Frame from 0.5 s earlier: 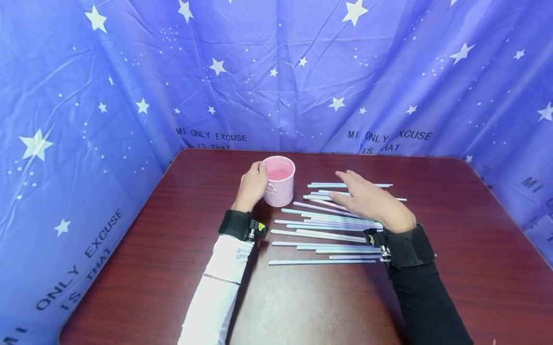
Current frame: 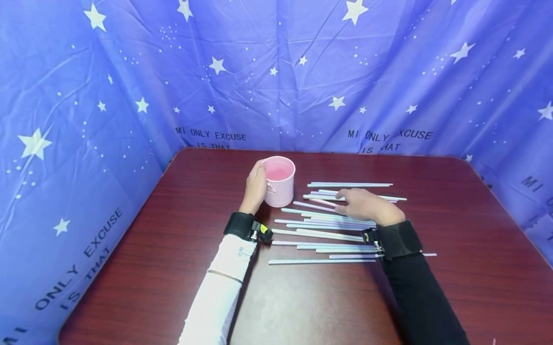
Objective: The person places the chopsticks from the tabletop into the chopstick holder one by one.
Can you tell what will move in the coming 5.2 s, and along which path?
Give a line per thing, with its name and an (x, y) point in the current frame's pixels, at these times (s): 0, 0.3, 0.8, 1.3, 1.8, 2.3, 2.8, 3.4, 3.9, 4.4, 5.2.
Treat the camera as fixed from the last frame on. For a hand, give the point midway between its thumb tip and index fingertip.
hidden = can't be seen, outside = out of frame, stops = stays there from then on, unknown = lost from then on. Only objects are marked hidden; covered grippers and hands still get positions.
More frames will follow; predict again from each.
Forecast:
pink chopstick: (333, 204) (340, 206) (339, 209) (336, 190) (336, 150) (313, 163) (293, 176) stops
lavender chopstick: (330, 210) (330, 210) (330, 210) (330, 210) (330, 210) (330, 210) (330, 210) (330, 210) (330, 209) (332, 183) (341, 145)
right hand: (340, 203) (345, 208) (347, 210) (342, 194) (339, 151) (324, 156) (332, 162) (328, 205) (333, 206) (333, 181) (345, 145)

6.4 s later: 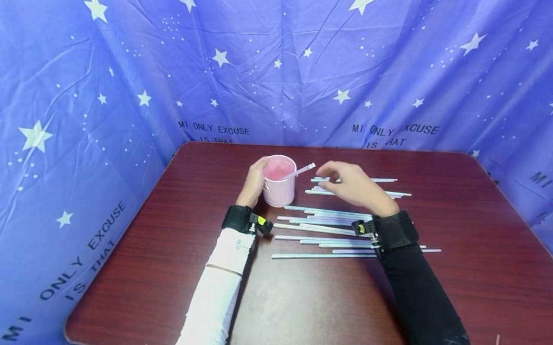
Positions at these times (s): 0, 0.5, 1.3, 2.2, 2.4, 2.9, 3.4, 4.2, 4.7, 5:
light blue chopstick: (329, 212) (328, 212) (327, 216) (349, 153) (343, 148) (300, 169) stops
right hand: (322, 179) (327, 213) (329, 219) (349, 153) (341, 147) (333, 152) (323, 185) (326, 219) stops

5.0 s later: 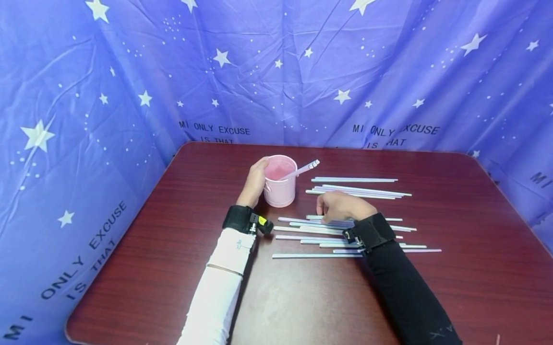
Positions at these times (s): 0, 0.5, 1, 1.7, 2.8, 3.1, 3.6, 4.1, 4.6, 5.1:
pale green chopstick: (353, 218) (348, 211) (349, 187) (330, 144) (300, 167) stops
pale green chopstick: (358, 222) (358, 222) (358, 222) (358, 222) (358, 222) (358, 222) (362, 224) (362, 216) (338, 201) (335, 180)
right hand: (326, 221) (326, 207) (335, 168) (357, 135) (321, 207) (325, 222) (326, 224) (327, 216) (317, 187) (337, 155)

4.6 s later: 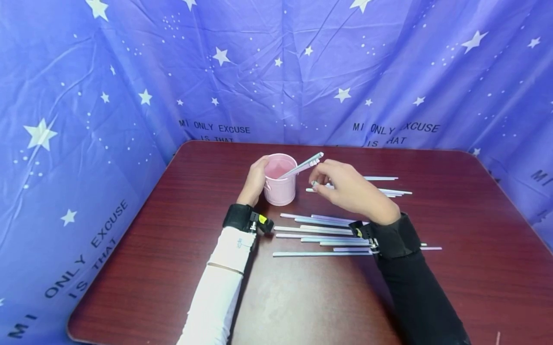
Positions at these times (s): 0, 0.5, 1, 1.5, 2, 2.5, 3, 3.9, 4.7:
pale green chopstick: (339, 199) (335, 179) (321, 139) (301, 167) stops
lavender chopstick: (354, 221) (354, 221) (354, 221) (354, 221) (354, 221) (354, 221) (354, 223) (348, 213) (336, 180)
right hand: (317, 186) (337, 154) (354, 132) (337, 139) (334, 162) (320, 206) (327, 223) (319, 208) (336, 156)

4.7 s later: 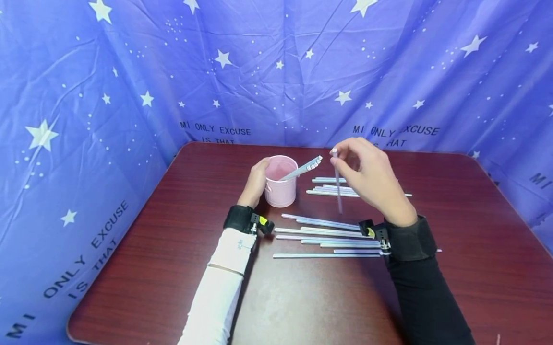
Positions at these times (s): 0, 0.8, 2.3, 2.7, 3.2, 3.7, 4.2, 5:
lavender chopstick: (337, 181) (322, 155) (302, 169) (302, 169) (302, 169) hidden hidden hidden
lavender chopstick: (328, 222) (328, 222) (328, 224) (330, 224) (326, 212) (328, 186) (349, 143) (273, 177)
right hand: (337, 157) (351, 136) (316, 223) (319, 225) (315, 211) (327, 182) (355, 140) (347, 139)

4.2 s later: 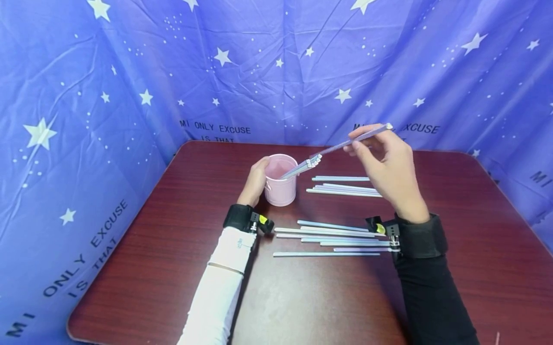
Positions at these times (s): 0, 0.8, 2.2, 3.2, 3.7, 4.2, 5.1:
lavender chopstick: (349, 142) (275, 174) stops
light blue chopstick: (341, 227) (341, 227) (340, 227) (342, 215) (342, 194) (336, 156) (301, 164)
right hand: (355, 139) (347, 137) (310, 226) (306, 211) (324, 176) (356, 136) (332, 146)

